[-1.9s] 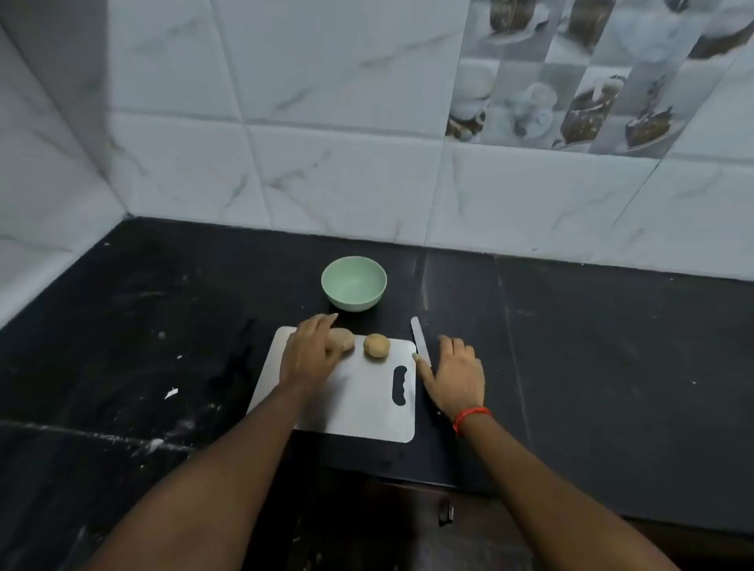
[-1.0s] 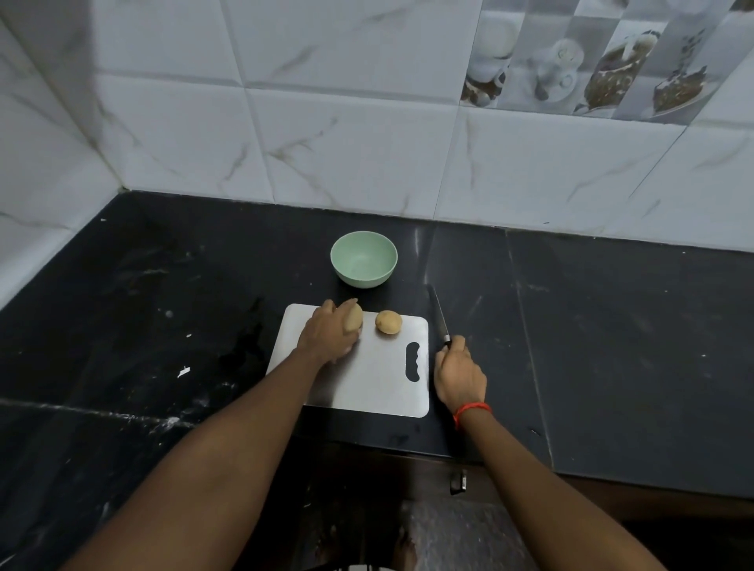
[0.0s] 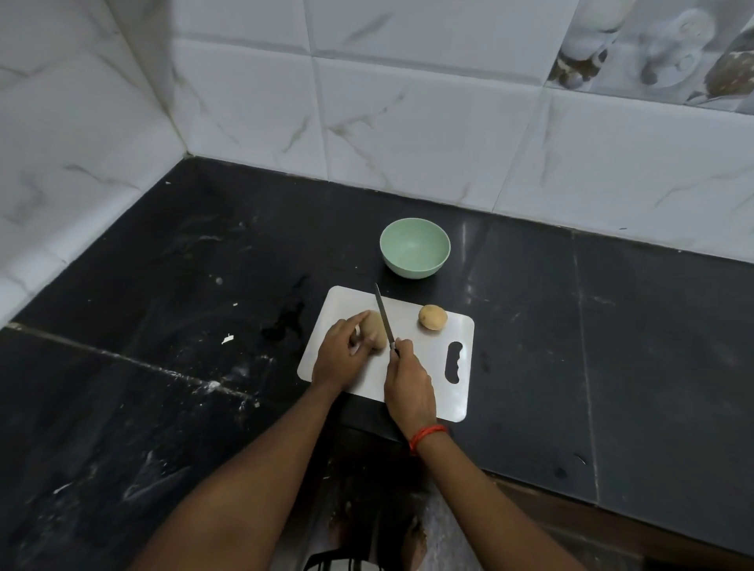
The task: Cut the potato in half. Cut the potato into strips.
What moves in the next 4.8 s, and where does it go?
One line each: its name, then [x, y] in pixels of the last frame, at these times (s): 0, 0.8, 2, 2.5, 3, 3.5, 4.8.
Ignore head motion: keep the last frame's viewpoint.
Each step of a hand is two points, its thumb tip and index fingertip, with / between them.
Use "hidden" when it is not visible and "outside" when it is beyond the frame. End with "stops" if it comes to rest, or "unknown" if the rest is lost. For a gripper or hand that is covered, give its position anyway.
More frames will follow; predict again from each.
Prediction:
kitchen knife with black handle: [388, 326] [383, 336] [388, 372] [421, 327] stops
large oval potato: [372, 330] [374, 328] [376, 329] [382, 327] [382, 327] [388, 327] [384, 341]
potato half: hidden hidden hidden [363, 330] [357, 334] hidden [356, 302]
left hand: [373, 336]/[368, 312] [374, 333]/[368, 314] [370, 333]/[364, 317] [367, 330]/[350, 306] [375, 359]/[355, 314] [402, 344]/[393, 300] [398, 351]/[379, 320]
right hand: [394, 352]/[391, 355] [394, 376]/[393, 359] [408, 427]/[400, 399] [428, 356]/[428, 357] [434, 353]/[436, 346] stops

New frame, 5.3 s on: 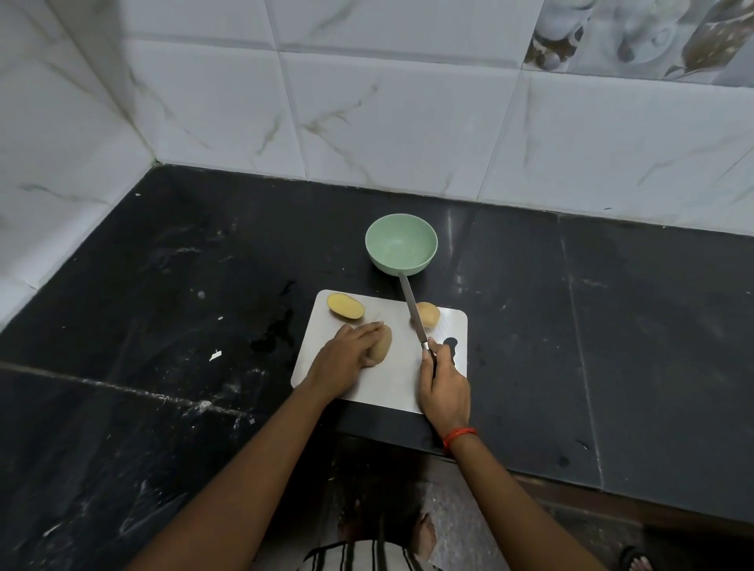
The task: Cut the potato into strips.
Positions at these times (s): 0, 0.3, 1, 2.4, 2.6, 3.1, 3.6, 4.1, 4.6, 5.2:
kitchen knife with black handle: [418, 324] [402, 335] [397, 344] [411, 386] [417, 391] [394, 348] [393, 345] [383, 324] [400, 374] [393, 342]
left hand: [369, 361]/[385, 327] [389, 361]/[380, 330] [387, 346]/[380, 326] [379, 351]/[378, 338] [380, 349]/[377, 332] [376, 345]/[376, 327] [380, 346]/[377, 329] [378, 344]/[378, 328] stops
right hand: [427, 354]/[425, 351] [412, 364]/[412, 358] [407, 372]/[407, 372] [432, 437]/[428, 414] [435, 434]/[437, 434] [405, 383]/[407, 385] [407, 384]/[407, 372] [398, 360]/[392, 342] [421, 415]/[413, 394] [403, 372]/[405, 372]

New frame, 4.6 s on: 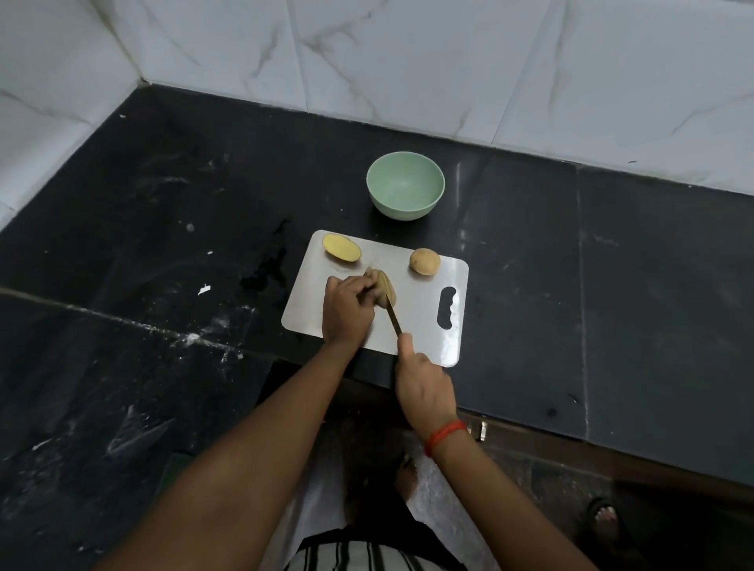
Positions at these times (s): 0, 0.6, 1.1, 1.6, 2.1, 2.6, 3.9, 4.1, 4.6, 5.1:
kitchen knife with black handle: [394, 319] [389, 284] [382, 284] [378, 288] [402, 343] [432, 280] [427, 281] [426, 282] [423, 280] [374, 291]
large oval potato: [382, 287] [379, 289] [381, 288] [382, 288] [383, 289] [383, 293] [385, 261] stops
potato half: [342, 247] [342, 247] [342, 247] [342, 247] [342, 247] [342, 247] [347, 282] [351, 291] [365, 297] [365, 299]
left hand: [374, 290]/[373, 278] [370, 287]/[367, 271] [371, 286]/[373, 278] [370, 284]/[372, 282] [369, 288]/[368, 269] [362, 299]/[391, 278] [340, 301]/[343, 284] [347, 301]/[352, 278] [364, 312]/[360, 277] [366, 304]/[363, 281]
right hand: [412, 361]/[406, 340] [397, 316]/[400, 316] [395, 326]/[394, 301] [394, 334]/[390, 305] [412, 387]/[417, 389] [438, 312]/[438, 309] [437, 312]/[436, 310] [436, 312]/[437, 311] [431, 314]/[431, 315] [385, 319]/[387, 322]

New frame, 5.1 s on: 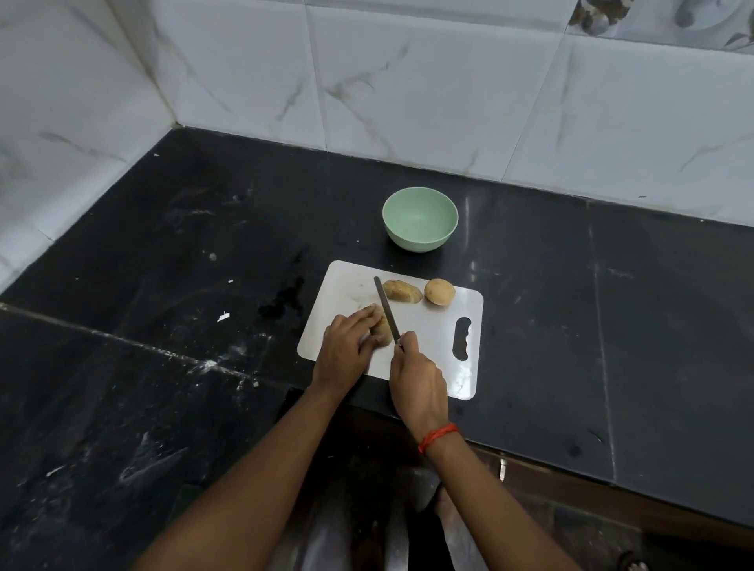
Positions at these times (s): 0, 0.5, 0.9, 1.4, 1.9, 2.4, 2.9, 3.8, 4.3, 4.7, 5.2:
kitchen knife with black handle: [390, 320] [383, 306] [389, 329] [420, 366] [386, 321] [383, 320] [378, 317] [379, 323] [373, 310] stops
left hand: [381, 333]/[379, 310] [379, 330]/[378, 313] [372, 333]/[375, 314] [374, 335]/[374, 313] [373, 334]/[375, 312] [373, 333]/[374, 310] [373, 327]/[375, 310] [370, 321]/[376, 321] stops
right hand: [400, 349]/[403, 352] [397, 347]/[393, 328] [402, 374]/[400, 350] [425, 411]/[426, 408] [394, 358]/[396, 357] [391, 381]/[393, 356] [392, 364]/[387, 338] [391, 363]/[392, 344] [382, 352]/[378, 327] [384, 351]/[379, 331] [391, 354]/[384, 321]

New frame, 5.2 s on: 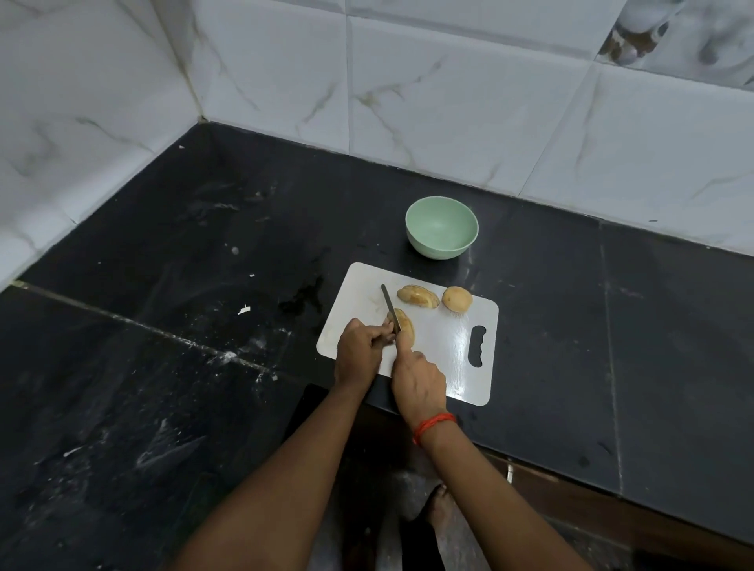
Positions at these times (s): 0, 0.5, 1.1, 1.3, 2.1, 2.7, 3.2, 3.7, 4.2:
kitchen knife with black handle: [392, 314] [399, 321] [398, 319] [402, 322] [455, 326] [461, 311] stops
potato half: [402, 326] [409, 330] [410, 329] [413, 332] [414, 337] [391, 303] [393, 291] [381, 295] [381, 295]
left hand: [390, 324]/[393, 328] [395, 325]/[396, 331] [399, 330]/[400, 331] [401, 330]/[401, 335] [398, 344]/[396, 313] [390, 316]/[388, 295] [394, 305]/[389, 278] [413, 312]/[415, 292] [413, 314]/[412, 305]
right hand: [410, 356]/[404, 324] [416, 365]/[411, 332] [417, 365]/[413, 330] [422, 371]/[416, 332] [460, 358]/[462, 361] [466, 347]/[465, 350] stops

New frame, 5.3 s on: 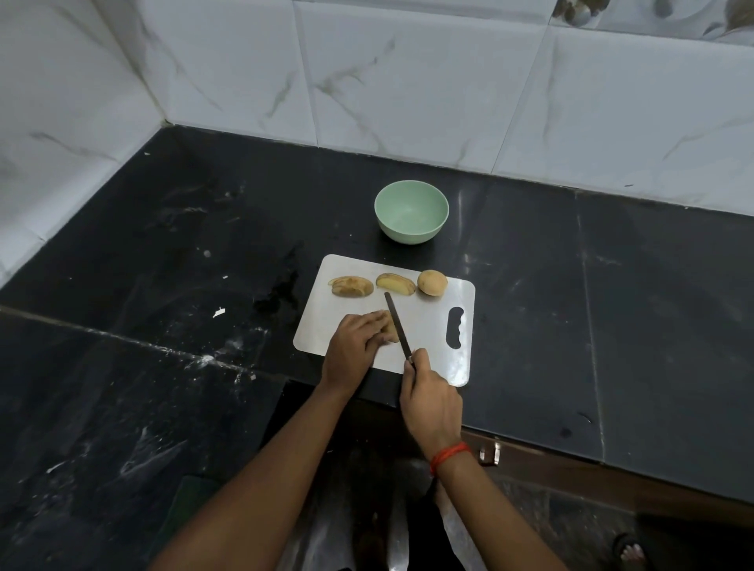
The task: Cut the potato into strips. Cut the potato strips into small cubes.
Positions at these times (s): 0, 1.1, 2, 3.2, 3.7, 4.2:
kitchen knife with black handle: [401, 334] [389, 311] [428, 342] [414, 344] [426, 363] [411, 343]
right hand: [412, 364]/[415, 370] [403, 353]/[402, 334] [434, 376]/[437, 378] [424, 379]/[432, 385] [436, 422]/[441, 410] [420, 386]/[427, 387]

